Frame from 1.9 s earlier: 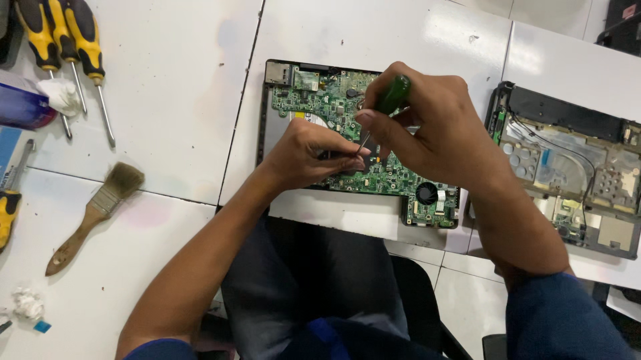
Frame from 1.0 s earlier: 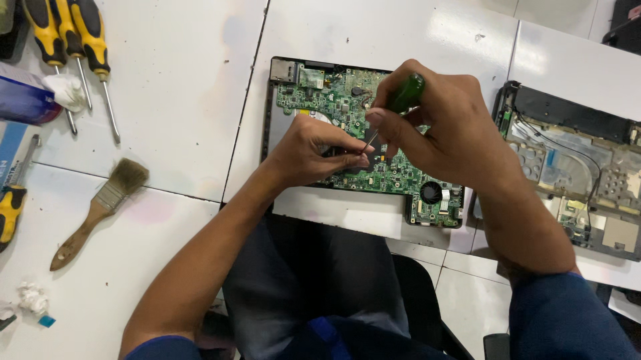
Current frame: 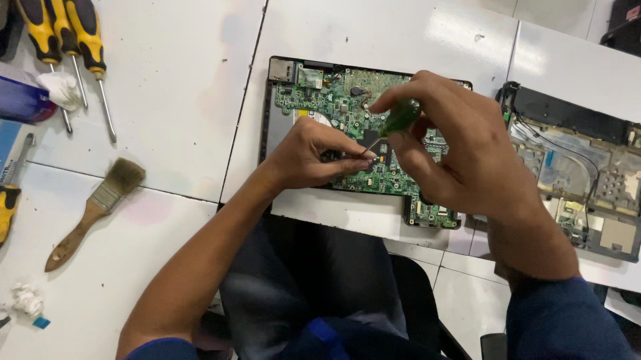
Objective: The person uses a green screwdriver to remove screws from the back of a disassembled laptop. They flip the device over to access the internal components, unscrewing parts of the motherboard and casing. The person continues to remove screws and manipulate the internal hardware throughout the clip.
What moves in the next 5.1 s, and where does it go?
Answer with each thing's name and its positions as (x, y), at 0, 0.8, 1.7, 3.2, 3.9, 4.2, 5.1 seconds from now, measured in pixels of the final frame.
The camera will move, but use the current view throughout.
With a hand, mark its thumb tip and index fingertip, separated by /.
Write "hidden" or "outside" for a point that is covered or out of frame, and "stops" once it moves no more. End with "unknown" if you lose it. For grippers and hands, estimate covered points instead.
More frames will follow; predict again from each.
green-handled screwdriver: (395, 124) (279, 46) (275, 34) (386, 94) (381, 97) (375, 106) (408, 64)
left hand: (368, 171)/(374, 156) (341, 106)/(335, 100) (334, 97)/(328, 87) (356, 157)/(361, 141) (225, 58)/(255, 74) (227, 58)/(262, 75) (216, 53)/(247, 66)
right hand: (400, 130)/(381, 111) (357, 171)/(351, 174) (361, 149)/(367, 144) (353, 100)/(364, 101) (365, 86)/(378, 86) (355, 102)/(365, 100) (402, 57)/(431, 42)

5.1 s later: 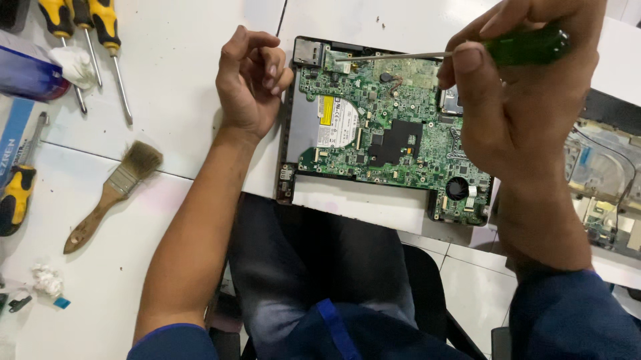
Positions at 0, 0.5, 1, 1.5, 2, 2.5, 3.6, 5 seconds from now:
green-handled screwdriver: (471, 53) (481, 47) (495, 27) (474, 83) (553, 83) (616, 209) (539, 234) (496, 233)
left hand: (241, 31)/(272, 46) (273, 44)/(289, 57) (332, 98)/(349, 81) (292, 96)/(320, 63) (287, 110)/(317, 67) (289, 135)/(320, 69) (446, 218)/(435, 218) (439, 220)/(433, 218)
right hand: (466, 45)/(502, 28) (465, 35)/(489, 16) (466, 13)/(473, 17) (459, 128)/(464, 72) (516, 82)/(511, 88) (617, 187)/(587, 195) (577, 265)/(531, 245) (447, 220)/(457, 220)

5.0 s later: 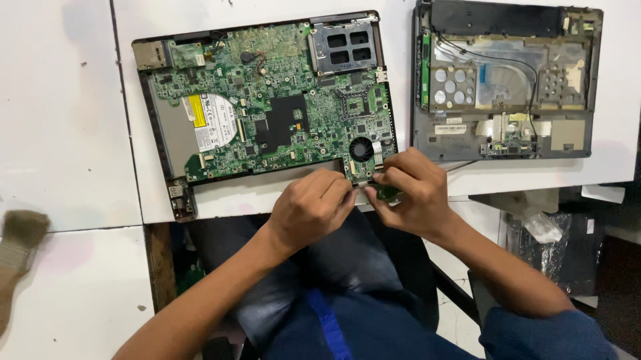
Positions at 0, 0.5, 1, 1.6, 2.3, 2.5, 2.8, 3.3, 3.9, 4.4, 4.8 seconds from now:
green-handled screwdriver: (416, 182) (427, 186) (500, 149) (341, 137) (343, 142) (409, 131) (359, 121) (241, 104) (235, 99) (234, 114) (165, 155)
left hand: (357, 187)/(351, 187) (336, 179)/(337, 173) (317, 155)/(315, 166) (314, 166)/(312, 172) (271, 167)/(273, 184) (266, 168)/(269, 186) (184, 173)/(174, 145) (186, 193)/(157, 137) (187, 197)/(171, 142) (186, 196)/(182, 151) (189, 184)/(177, 215)
right hand: (368, 183)/(377, 181) (375, 184)/(376, 178) (482, 144)/(474, 145) (311, 151)/(299, 133) (329, 156)/(329, 138) (382, 130)/(398, 117) (321, 118)/(318, 116) (223, 158)/(188, 173) (206, 171)/(202, 177) (210, 170)/(197, 167) (183, 181)/(159, 154)

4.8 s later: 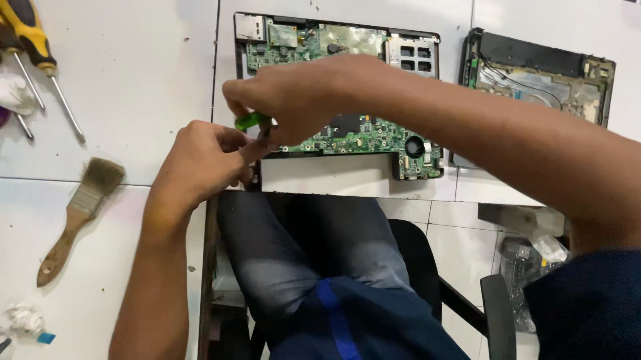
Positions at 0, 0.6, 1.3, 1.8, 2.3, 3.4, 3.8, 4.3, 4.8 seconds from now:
green-handled screwdriver: (258, 120) (387, 13) (428, 30) (436, 33) (449, 29) (445, 36) (446, 34) (444, 18) (404, 24)
left hand: (275, 148)/(256, 176) (295, 143)/(261, 163) (285, 143)/(265, 144) (274, 131)/(262, 129) (279, 143)/(269, 139) (296, 137)/(275, 139) (294, 138)/(274, 143) (299, 132)/(276, 141) (305, 134)/(271, 138)
right hand: (270, 145)/(251, 119) (363, 26)/(351, 29) (409, 35)/(414, 34) (415, 40)/(418, 47) (438, 41)/(426, 44) (444, 56)/(451, 65) (443, 56)/(447, 63) (419, 26)/(418, 11) (352, 26)/(361, 36)

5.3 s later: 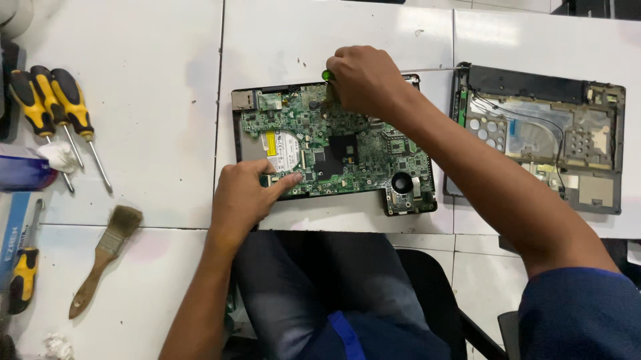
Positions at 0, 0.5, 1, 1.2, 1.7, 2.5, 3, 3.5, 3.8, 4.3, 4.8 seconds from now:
green-handled screwdriver: (391, 72) (364, 71) (332, 75) (331, 77) (306, 80) (268, 83) (254, 50) (352, 31) (443, 63) (435, 78) (433, 80)
left hand: (300, 177)/(274, 184) (303, 178)/(275, 185) (304, 183)/(278, 187) (303, 184)/(278, 184) (303, 184)/(276, 183) (281, 158)/(257, 157) (261, 103)/(250, 95) (271, 108)/(242, 119) (275, 102)/(254, 101) (262, 107)/(244, 110) (259, 108)/(241, 113)
right hand: (337, 76)/(343, 81) (316, 85)/(325, 86) (291, 93)/(286, 91) (287, 96)/(279, 89) (269, 149)/(237, 97) (277, 121)/(242, 82) (253, 75)/(237, 42) (328, 33)/(328, 35) (423, 74)/(427, 81) (428, 90)/(415, 90) (420, 91)/(415, 91)

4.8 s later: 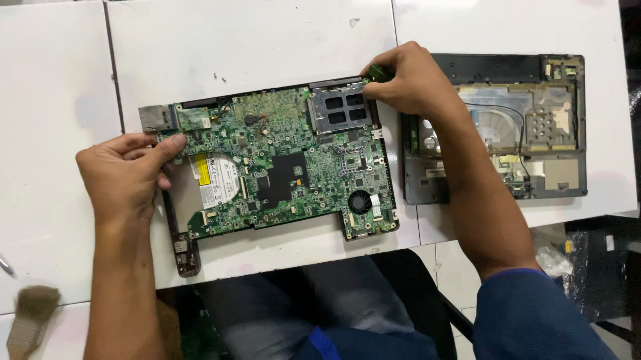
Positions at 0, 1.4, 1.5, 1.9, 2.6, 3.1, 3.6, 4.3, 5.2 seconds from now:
left hand: (182, 135)/(161, 144) (186, 140)/(170, 157) (188, 143)/(172, 150) (191, 153)/(155, 139) (182, 141)/(169, 130) (186, 137)/(170, 126) (189, 137)/(165, 132) (186, 134)/(161, 133) (183, 133)/(160, 130)
right hand: (368, 89)/(363, 88) (372, 91)/(376, 104) (371, 92)/(378, 104) (366, 87)/(355, 74) (368, 86)/(357, 75) (367, 86)/(360, 77) stops

